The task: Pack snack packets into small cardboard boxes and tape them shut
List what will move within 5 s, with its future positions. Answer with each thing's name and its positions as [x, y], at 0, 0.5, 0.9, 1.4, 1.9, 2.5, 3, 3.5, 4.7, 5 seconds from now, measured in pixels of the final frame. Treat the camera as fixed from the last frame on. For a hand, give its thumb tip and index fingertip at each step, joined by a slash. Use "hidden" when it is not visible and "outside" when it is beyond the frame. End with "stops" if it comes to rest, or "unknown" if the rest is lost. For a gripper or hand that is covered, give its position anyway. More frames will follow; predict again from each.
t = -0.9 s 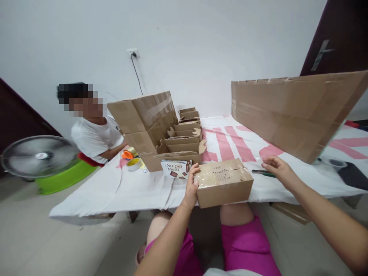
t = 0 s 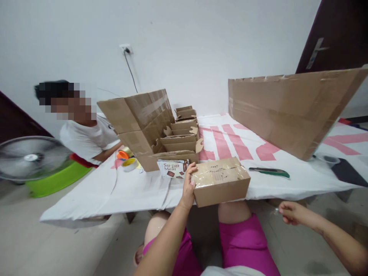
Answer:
left hand: [194, 180]/[197, 170] [193, 180]/[197, 170] [194, 180]/[197, 169] [189, 183]/[192, 177] [196, 192]/[198, 185] [202, 202]/[189, 170] [204, 193]/[193, 172] [203, 192]/[192, 172] unknown
right hand: [276, 210]/[282, 214] [275, 187]/[275, 183] [266, 182]/[263, 176] [248, 177]/[247, 169] [256, 177]/[253, 185] [239, 189]/[236, 181] [232, 189]/[227, 181] [243, 170]/[242, 166] [226, 188]/[220, 160] [225, 189]/[220, 161]

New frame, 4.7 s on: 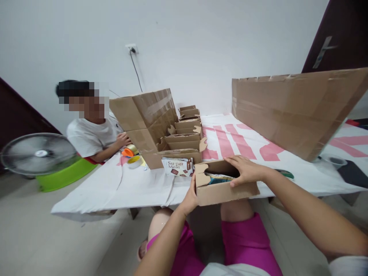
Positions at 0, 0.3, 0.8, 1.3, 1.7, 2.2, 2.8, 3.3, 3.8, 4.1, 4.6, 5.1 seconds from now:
small cardboard box with printed flaps: [224, 183] [225, 184] [228, 184] [226, 183] [223, 183] [224, 198] [222, 198] [209, 200] [211, 182] [226, 168] [232, 155] [236, 155]
blue snack packet: [219, 180] [219, 180] [219, 180] [219, 180] [219, 180] [219, 180] [220, 194] [248, 171] [248, 169] [248, 168] [238, 173] [237, 182]
right hand: [230, 187]/[223, 159] [229, 187]/[223, 160] [228, 187]/[223, 159] [228, 186]/[224, 158] [227, 177]/[226, 172] [236, 202]/[237, 191] [242, 183]/[241, 188] [277, 159]/[274, 162] unknown

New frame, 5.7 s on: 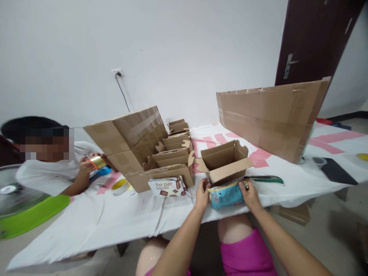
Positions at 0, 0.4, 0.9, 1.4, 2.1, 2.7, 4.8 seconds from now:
small cardboard box with printed flaps: [224, 164] [224, 164] [224, 164] [224, 164] [224, 164] [222, 190] [202, 191]
blue snack packet: [226, 195] [227, 193] [225, 157] [220, 145] [236, 172] [240, 205] [217, 227]
left hand: [210, 183]/[208, 179] [225, 206]/[219, 189] [222, 167]/[213, 156] [222, 148]/[214, 144] [231, 185]/[224, 171] [226, 220]/[220, 204] unknown
right hand: [240, 182]/[240, 182] [237, 184]/[239, 180] [241, 154]/[240, 147] [231, 135]/[231, 134] [250, 159]/[243, 164] [261, 191]/[251, 189] [233, 206]/[230, 201]

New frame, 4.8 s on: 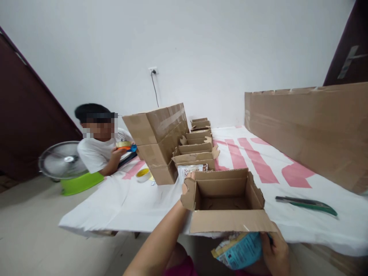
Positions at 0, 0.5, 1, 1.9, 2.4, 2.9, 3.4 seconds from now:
small cardboard box with printed flaps: [226, 202] [225, 202] [225, 203] [194, 182] stops
blue snack packet: [239, 249] [239, 249] [238, 249] [239, 247] [240, 247] [234, 238] [192, 202]
right hand: [262, 230]/[258, 222] [262, 231]/[258, 222] [262, 231]/[258, 222] [260, 230]/[255, 225] [259, 229]/[255, 225] [261, 227]/[253, 222] [250, 227]/[249, 227]

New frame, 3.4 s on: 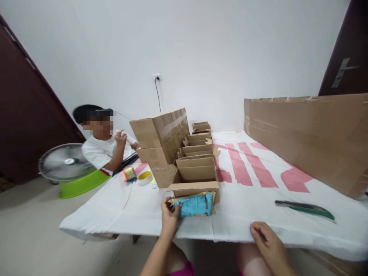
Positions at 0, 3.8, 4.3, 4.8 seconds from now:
small cardboard box with printed flaps: [195, 183] [200, 185] [195, 178] [194, 167]
blue snack packet: [194, 205] [200, 218] [196, 206] [194, 190]
left hand: [180, 202]/[172, 197] [189, 217]/[180, 200] [186, 205]/[179, 198] [187, 188]/[178, 181]
right hand: [251, 229]/[250, 230] [218, 157]/[215, 153] [214, 210]/[216, 190] unknown

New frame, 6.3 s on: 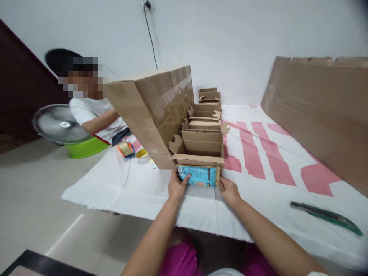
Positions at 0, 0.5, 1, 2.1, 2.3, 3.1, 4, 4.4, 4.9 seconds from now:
blue snack packet: [197, 176] [199, 176] [199, 175] [198, 173] [198, 173] [197, 176] [200, 182] stops
right hand: [219, 182]/[216, 184] [215, 185]/[217, 185] [216, 183]/[216, 180] [214, 188]/[213, 173] [215, 187]/[214, 174] [214, 188]/[212, 176] [215, 200]/[213, 185] [218, 216]/[216, 197] [216, 218]/[214, 194]

